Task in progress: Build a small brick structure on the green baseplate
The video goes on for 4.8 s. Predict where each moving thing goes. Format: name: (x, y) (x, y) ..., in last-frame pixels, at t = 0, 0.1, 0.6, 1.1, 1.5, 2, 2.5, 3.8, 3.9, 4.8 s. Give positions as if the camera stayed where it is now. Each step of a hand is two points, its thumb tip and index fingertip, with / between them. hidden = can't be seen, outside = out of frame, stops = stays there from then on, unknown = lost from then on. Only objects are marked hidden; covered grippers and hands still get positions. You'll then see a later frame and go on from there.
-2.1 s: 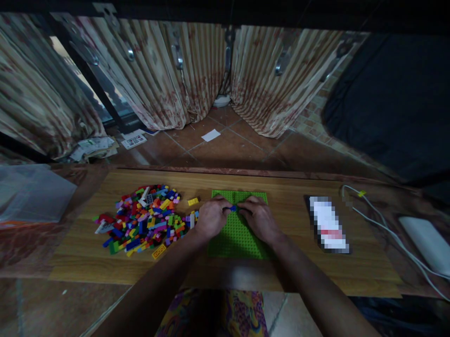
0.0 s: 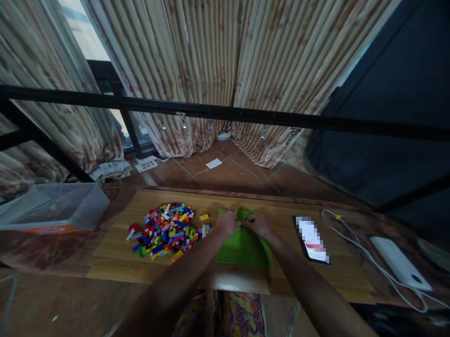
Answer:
yellow brick: (177, 256) (177, 256) (177, 256) (181, 256) (185, 255) (217, 248) (254, 228) (249, 224) stops
left hand: (242, 219)/(238, 217) (240, 220)/(238, 219) (179, 293)/(186, 297) (176, 265)/(178, 259) (184, 261)/(187, 257) (208, 263)/(211, 259) (215, 263)/(219, 263) (245, 237)/(250, 229) (246, 235)/(250, 228) (241, 237)/(249, 227)
right hand: (242, 221)/(247, 225) (243, 220)/(247, 225) (209, 242)/(206, 243) (190, 259)/(184, 260) (189, 256)/(187, 254) (219, 246)/(218, 251) (254, 229)/(255, 227) (252, 229)/(247, 223) (252, 229)/(248, 223) (253, 231)/(249, 219)

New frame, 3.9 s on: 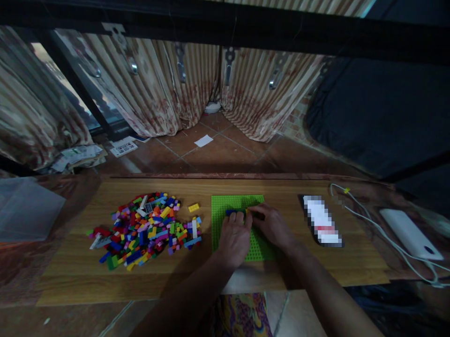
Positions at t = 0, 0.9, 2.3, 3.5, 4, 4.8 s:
yellow brick: (193, 208) (193, 208) (193, 208) (193, 208) (193, 210) (254, 228)
left hand: (245, 227)/(250, 217) (239, 230)/(249, 216) (225, 220)/(232, 214) (229, 228)/(231, 212) (192, 286)/(206, 275) (220, 267)/(229, 254)
right hand: (252, 218)/(246, 212) (254, 220)/(248, 206) (247, 193)/(242, 189) (245, 223)/(242, 215) (195, 211)/(188, 212) (255, 232)/(259, 226)

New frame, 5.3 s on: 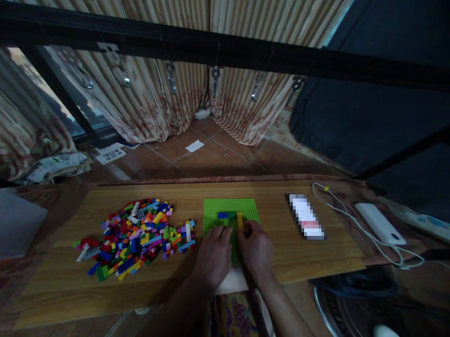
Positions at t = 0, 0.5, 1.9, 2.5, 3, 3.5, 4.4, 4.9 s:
yellow brick: (241, 226) (221, 223) hidden hidden (221, 226) stops
left hand: (227, 245)/(235, 231) (206, 235)/(213, 223) (219, 235)/(224, 223) (215, 237)/(224, 224) (207, 233)/(218, 221) (210, 262)/(218, 262) (208, 261)/(218, 257) (203, 277)/(213, 269)
right hand: (242, 229)/(245, 226) (222, 226)/(223, 223) (230, 227)/(222, 221) (230, 231)/(219, 221) (234, 202)/(227, 198) (222, 199)/(219, 197) (219, 195)/(216, 187) (253, 245)/(248, 236)

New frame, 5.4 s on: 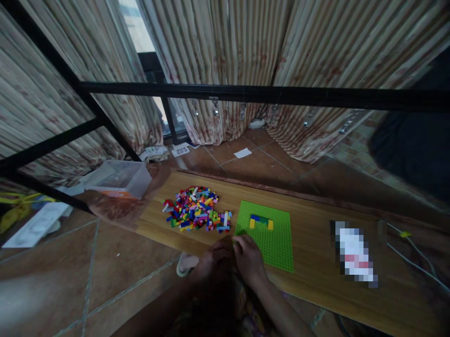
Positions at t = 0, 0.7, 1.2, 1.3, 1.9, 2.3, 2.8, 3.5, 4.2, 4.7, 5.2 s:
blue brick: hidden hidden hidden hidden hidden (212, 196) (215, 193) (239, 209) (270, 229) stops
left hand: (227, 262)/(236, 264) (206, 255)/(214, 254) (176, 228)/(182, 222) (175, 229)/(180, 222) (177, 228)/(181, 221) (176, 227)/(180, 221) (175, 228)/(180, 222) (240, 246)/(250, 240) (247, 244)/(256, 238) (256, 232)/(270, 229) (261, 227)/(270, 229)
right hand: (238, 244)/(232, 240) (238, 257)/(235, 253) (226, 242)/(224, 242) (223, 235)/(220, 235) (216, 195)/(210, 195) (214, 200)/(209, 198) (214, 196)/(211, 194) (271, 245)/(272, 251) (271, 234)/(273, 233) (270, 231)/(271, 234) (271, 234)/(269, 235)

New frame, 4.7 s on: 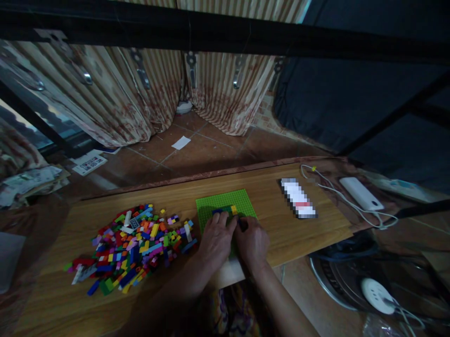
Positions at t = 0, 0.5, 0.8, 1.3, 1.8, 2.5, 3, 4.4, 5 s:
narrow yellow brick: hidden hidden hidden hidden hidden hidden hidden (153, 238) (203, 277)
left hand: (226, 232)/(237, 219) (229, 223)/(237, 219) (227, 225)/(236, 218) (228, 228)/(239, 218) (206, 267)/(219, 256) (213, 256)/(225, 250) (174, 293)/(187, 284) (149, 298)/(153, 307) (199, 276)/(203, 271)
right hand: (239, 221)/(240, 222) (240, 223)/(238, 225) (240, 223)/(238, 226) (251, 220)/(246, 216) (235, 189)/(235, 189) (235, 190)/(237, 183) (257, 183)/(250, 183) (159, 235)/(154, 237) (204, 286)/(198, 280)

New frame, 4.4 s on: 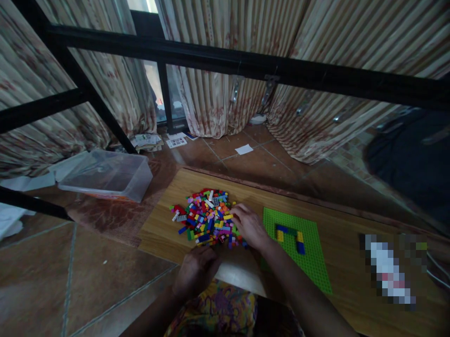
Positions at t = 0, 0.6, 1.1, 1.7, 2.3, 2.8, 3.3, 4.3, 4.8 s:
narrow yellow brick: (228, 217) (269, 273) (287, 248) (282, 245) (284, 242) stops
left hand: (217, 259)/(216, 267) (267, 270)/(267, 268) (281, 254)/(282, 246) (275, 251)/(279, 243) (275, 251)/(280, 244) (277, 252)/(280, 242) (277, 250)/(279, 241) (275, 247)/(278, 238) (275, 246)/(278, 233)
right hand: (233, 217)/(229, 217) (271, 281)/(265, 272) (290, 256)/(290, 253) (291, 252)/(285, 246) (293, 250)/(287, 242) (294, 254)/(287, 244) (296, 259)/(291, 246) (293, 263)/(292, 245) (293, 264)/(293, 246)

